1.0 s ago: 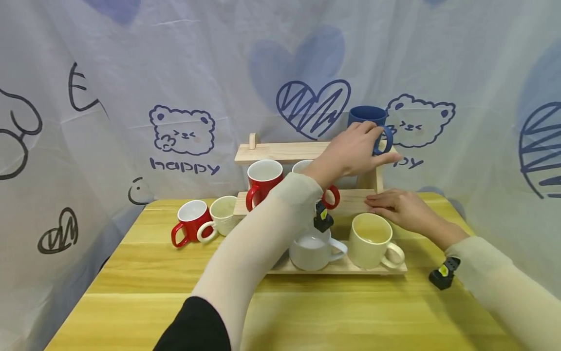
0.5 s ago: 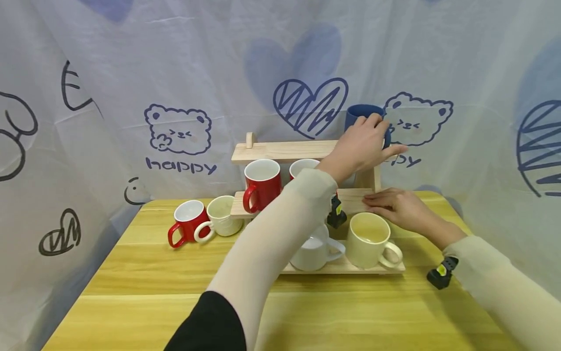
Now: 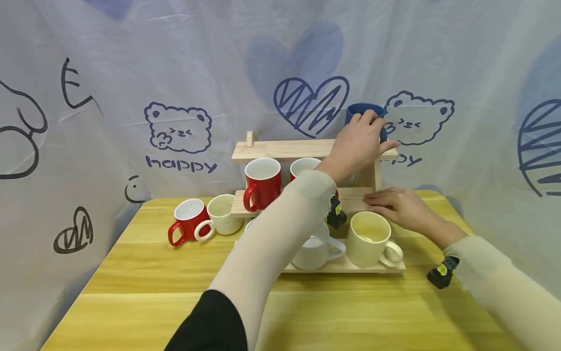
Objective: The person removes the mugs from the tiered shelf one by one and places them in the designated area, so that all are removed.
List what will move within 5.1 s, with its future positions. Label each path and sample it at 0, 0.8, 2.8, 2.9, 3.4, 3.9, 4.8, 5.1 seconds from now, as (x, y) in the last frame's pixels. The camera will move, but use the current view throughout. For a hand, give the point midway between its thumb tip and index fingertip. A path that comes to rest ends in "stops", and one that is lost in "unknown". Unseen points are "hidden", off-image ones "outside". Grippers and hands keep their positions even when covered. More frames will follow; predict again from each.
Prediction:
dark blue mug: (366, 126) (359, 126) (350, 129) (349, 129) (349, 128) (339, 123) (287, 119) (267, 125)
left hand: (383, 136) (353, 132) (332, 130) (331, 130) (329, 128) (320, 123) (269, 122) (249, 128)

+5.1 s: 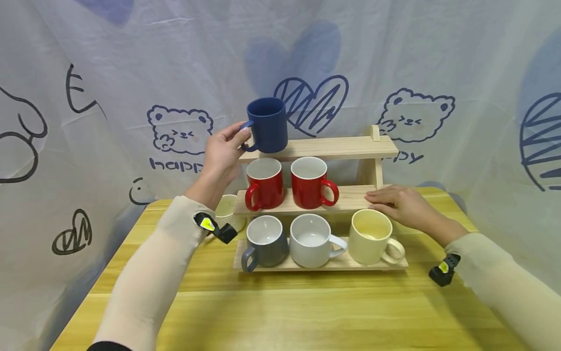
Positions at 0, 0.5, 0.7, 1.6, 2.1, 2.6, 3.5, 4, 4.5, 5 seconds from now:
dark blue mug: (267, 125) (238, 133) (230, 136) (181, 162) (154, 176) (146, 193) (152, 212) (158, 218) (160, 223) (157, 224)
left hand: (250, 129) (218, 137) (210, 140) (165, 166) (147, 179) (137, 196) (142, 218) (148, 222) (151, 226) (151, 228)

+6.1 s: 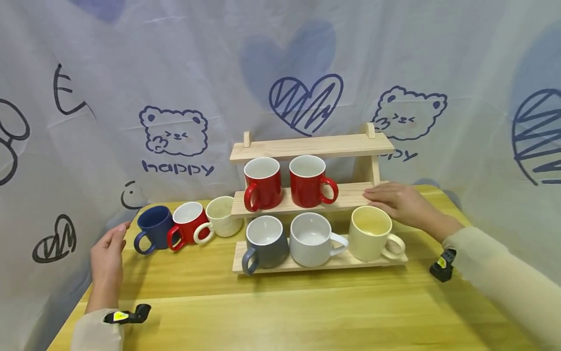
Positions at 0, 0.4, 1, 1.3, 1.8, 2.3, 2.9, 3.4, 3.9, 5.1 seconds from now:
red mug with white interior: (263, 182) (263, 182) (263, 182) (263, 182) (263, 182) (263, 183) (261, 184) (260, 185) (259, 187) (237, 181)
left hand: (134, 220) (151, 210) (189, 192) (205, 183) (231, 185) (251, 193) (245, 194) (240, 191) (240, 194) (218, 187)

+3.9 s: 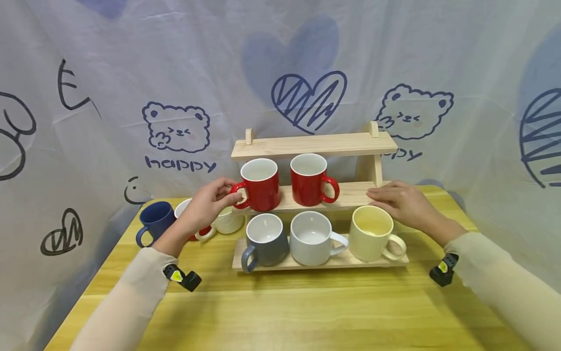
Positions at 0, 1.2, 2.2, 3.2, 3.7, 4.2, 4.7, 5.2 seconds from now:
red mug with white interior: (260, 184) (238, 178) (175, 179) (123, 190) (111, 198) (111, 208) (120, 216) (126, 224)
left hand: (241, 192) (218, 184) (157, 187) (109, 197) (98, 204) (100, 214) (109, 221) (117, 226)

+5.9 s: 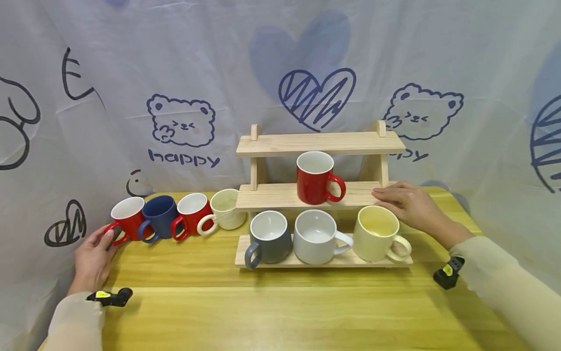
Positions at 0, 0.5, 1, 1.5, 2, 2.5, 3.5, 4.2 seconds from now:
left hand: (119, 223) (110, 220) (127, 211) (158, 206) (198, 208) (236, 211) (308, 206) (343, 196)

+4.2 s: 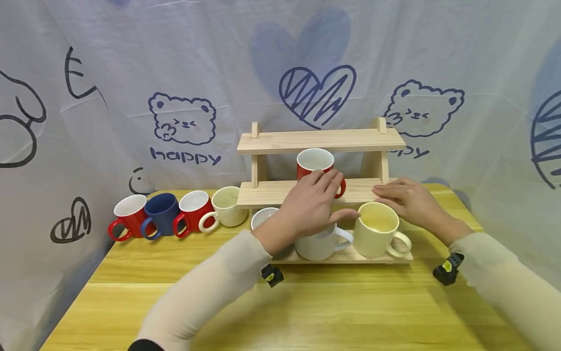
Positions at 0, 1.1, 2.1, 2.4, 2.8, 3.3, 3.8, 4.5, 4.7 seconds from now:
red mug with white interior: (315, 173) (309, 173) (303, 173) (304, 174) (306, 178) (305, 181) (304, 183) (302, 182) (298, 180)
left hand: (343, 193) (325, 190) (299, 186) (293, 185) (287, 186) (283, 186) (281, 186) stops

